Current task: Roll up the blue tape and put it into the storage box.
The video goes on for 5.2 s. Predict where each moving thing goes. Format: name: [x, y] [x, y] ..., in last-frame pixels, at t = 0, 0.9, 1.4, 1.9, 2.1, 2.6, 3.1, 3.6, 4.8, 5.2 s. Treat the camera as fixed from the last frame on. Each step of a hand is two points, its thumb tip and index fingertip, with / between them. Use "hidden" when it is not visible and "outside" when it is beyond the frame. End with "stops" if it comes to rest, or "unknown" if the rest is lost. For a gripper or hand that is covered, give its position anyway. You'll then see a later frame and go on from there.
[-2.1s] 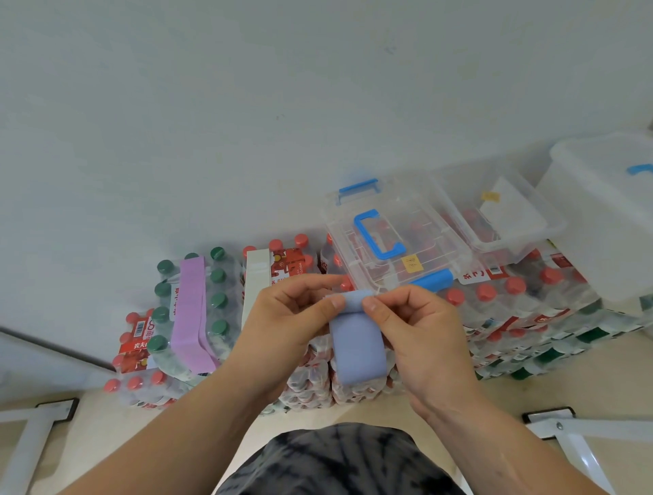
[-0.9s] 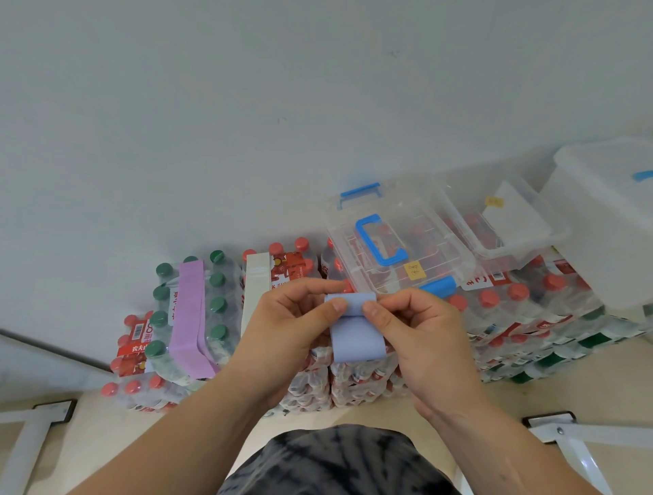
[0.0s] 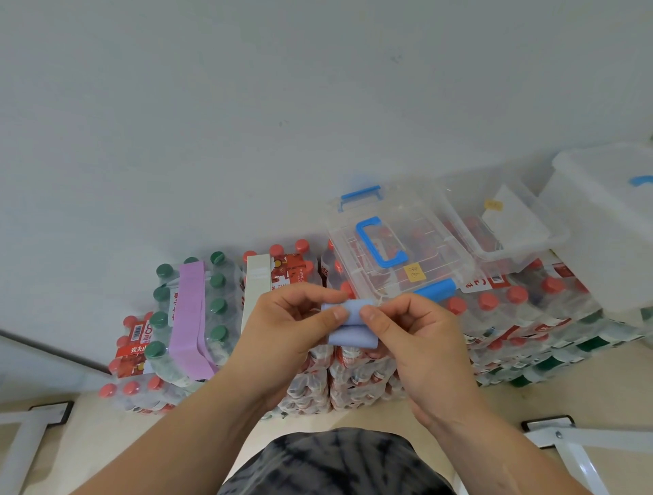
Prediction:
blue tape: [353, 320] [351, 305] [346, 252] [388, 255] [418, 259] [579, 245] outside outside outside outside
white box lid with blue handle: [615, 184] [615, 184] [615, 184] [615, 184] [615, 184] [615, 184] [615, 184] [615, 184] [615, 184] outside
left hand: [345, 311]/[347, 297] [349, 314]/[349, 286] [345, 255]/[358, 228] [379, 284]/[411, 228] [418, 291]/[452, 240] [590, 269]/[610, 229] outside outside outside outside
right hand: [365, 309]/[367, 313] [360, 310]/[383, 284] [351, 249]/[374, 234] [396, 244]/[419, 235] [428, 254]/[453, 245] [584, 241]/[602, 241] outside outside outside outside

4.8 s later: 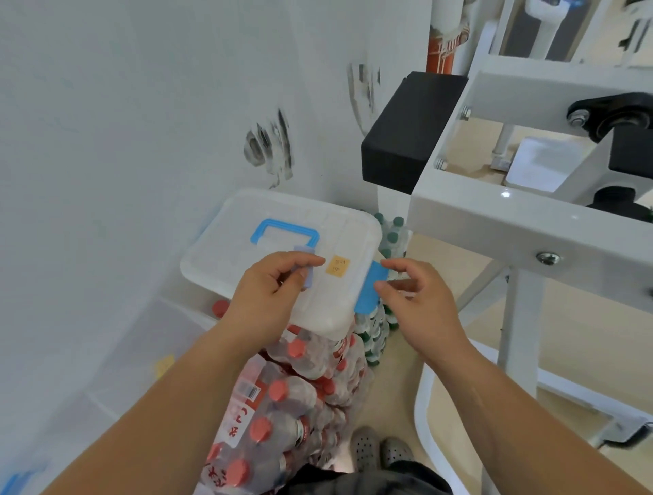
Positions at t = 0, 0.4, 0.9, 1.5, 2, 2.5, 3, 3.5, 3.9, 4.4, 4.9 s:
blue tape: [304, 265] [233, 254] [222, 262] [314, 280] [318, 277] [309, 278] [309, 278] [315, 282] [318, 275] [294, 267] [286, 283]
white box lid with blue handle: [281, 253] [278, 243] [266, 251] [265, 250] [277, 249] [272, 252] [273, 251] [279, 250] [277, 248] [267, 239] [240, 252]
translucent white storage box with blue latches: [286, 311] [282, 308] [271, 313] [240, 301] [262, 302] [265, 308] [266, 308] [277, 314] [283, 311] [320, 316] [268, 259]
left hand: [301, 266]/[322, 259] [229, 255]/[245, 248] [223, 278]/[240, 276] [319, 334]/[321, 300] [328, 329]/[320, 302] [316, 330]/[314, 304] [317, 328]/[316, 305] [332, 329]/[323, 304] [332, 321]/[324, 300] [313, 315]/[307, 291] [310, 349]/[301, 312]
right hand: [378, 281]/[380, 262] [271, 279]/[280, 246] [311, 346]/[298, 291] [328, 328]/[342, 283] [331, 325]/[366, 265] [333, 319]/[362, 271] [337, 309]/[363, 263] [333, 325]/[369, 265] [322, 315]/[370, 258] [323, 336]/[365, 266] [323, 272]/[346, 234]

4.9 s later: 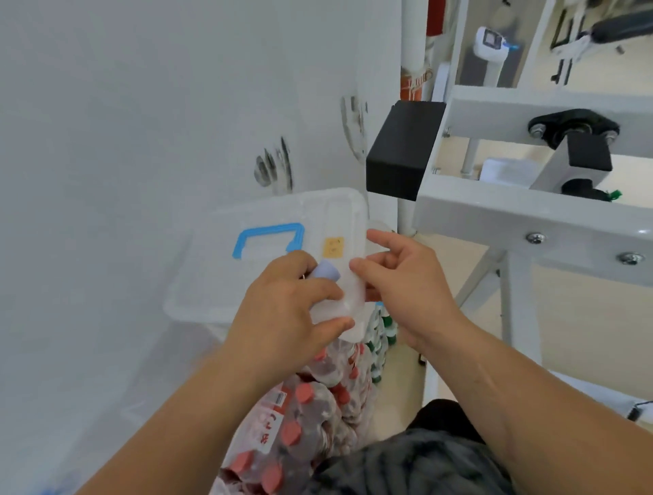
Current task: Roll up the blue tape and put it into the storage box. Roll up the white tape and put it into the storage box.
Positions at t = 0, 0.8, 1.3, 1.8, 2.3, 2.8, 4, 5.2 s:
blue tape: [324, 272] [201, 331] [226, 284] [289, 246] [270, 275] [264, 292] [257, 294] hidden
white box lid with blue handle: [267, 257] [202, 403] [198, 410] [198, 410] [198, 410] [198, 410] [198, 410] [207, 403]
translucent white storage box with blue latches: [296, 327] [296, 327] [296, 327] [296, 327] [295, 270] [305, 272] [323, 281] [322, 331]
left hand: [352, 328]/[340, 298] [201, 349]/[228, 337] [232, 285]/[207, 277] [270, 276]/[245, 264] [260, 292]/[233, 272] [259, 298]/[233, 274] [257, 298]/[232, 272] [220, 316]/[194, 289]
right hand: [354, 262]/[367, 230] [259, 313]/[248, 301] [237, 281]/[240, 283] [282, 246]/[293, 245] [262, 277]/[279, 277] [264, 299]/[275, 293] [265, 301]/[270, 292] [221, 279]/[228, 266]

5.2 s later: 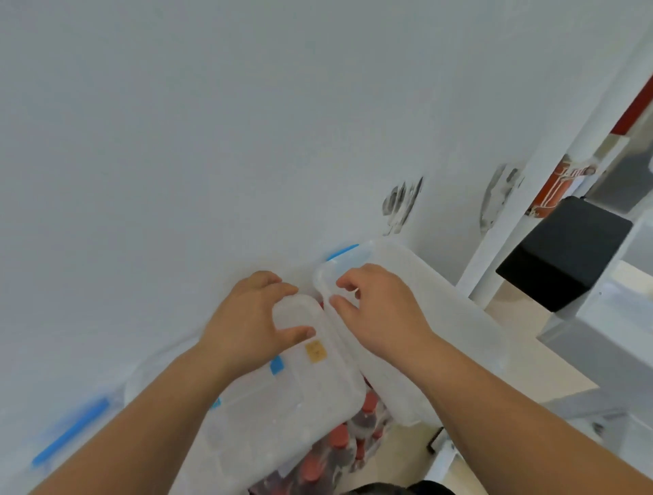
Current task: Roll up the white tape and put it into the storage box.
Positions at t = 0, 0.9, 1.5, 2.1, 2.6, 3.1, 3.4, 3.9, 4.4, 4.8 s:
white box lid with blue handle: [250, 393] [253, 388] [386, 329] [404, 320] [402, 315] [410, 313] [413, 311] [417, 313] [418, 313] [427, 318]
left hand: [314, 331]/[298, 290] [225, 452]/[184, 373] [365, 369]/[354, 281] [384, 323]/[393, 274] [451, 391]/[457, 332] [456, 395]/[454, 324] [467, 424]/[495, 348] [459, 414]/[495, 348] [462, 438]/[488, 346] [472, 421]/[474, 337]
right hand: [331, 296]/[338, 285] [252, 394]/[270, 334] [402, 363]/[438, 313] [447, 383]/[448, 346] [475, 382]/[501, 359] [460, 379]/[513, 352] [484, 382]/[510, 350] [491, 385]/[509, 352] [482, 373]/[505, 360] [508, 367]/[528, 350]

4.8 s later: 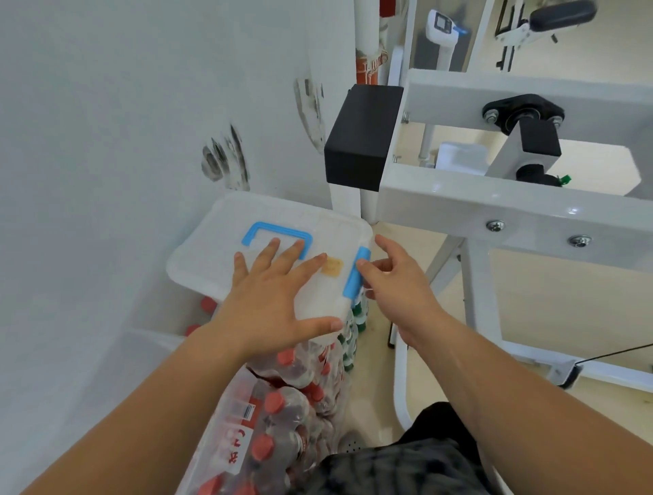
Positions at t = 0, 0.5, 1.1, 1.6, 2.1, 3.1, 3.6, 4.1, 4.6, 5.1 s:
white box lid with blue handle: [271, 257] [271, 250] [268, 248] [257, 245] [250, 263] hidden hidden hidden hidden hidden
left hand: [340, 318]/[323, 248] [261, 284]/[239, 251] [204, 254]/[172, 227] [190, 250]/[181, 225] [110, 372]/[87, 341] outside outside outside unknown
right hand: [359, 256]/[372, 233] [262, 259]/[260, 223] [235, 274]/[235, 238] [213, 266]/[219, 234] [134, 341]/[134, 290] outside outside outside unknown

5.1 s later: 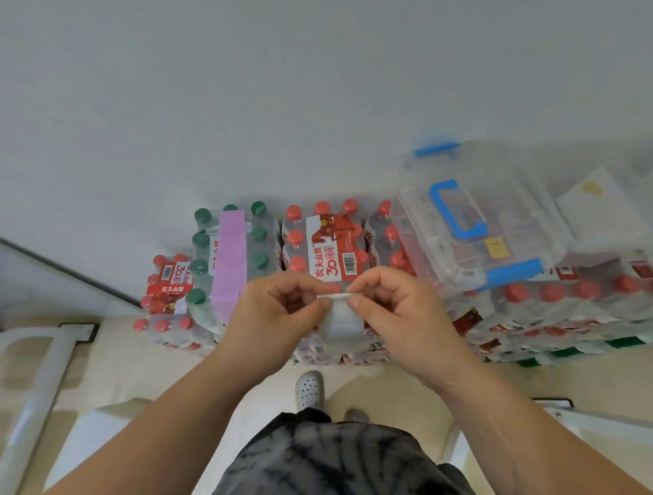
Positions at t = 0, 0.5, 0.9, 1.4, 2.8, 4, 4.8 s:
white tape: [341, 325] [364, 384] [374, 398] [400, 402] [384, 390] [389, 391] [398, 403]
left hand: [324, 300]/[334, 294] [350, 347]/[358, 341] [356, 355]/[364, 352] [378, 362]/[385, 359] [378, 343]/[385, 335] [382, 337]/[390, 330] [391, 351]/[398, 360]
right hand: [350, 298]/[348, 297] [374, 340]/[374, 341] [381, 352]/[377, 355] [394, 361]/[396, 357] [396, 341]/[395, 337] [394, 334]/[395, 329] [402, 347]/[401, 351]

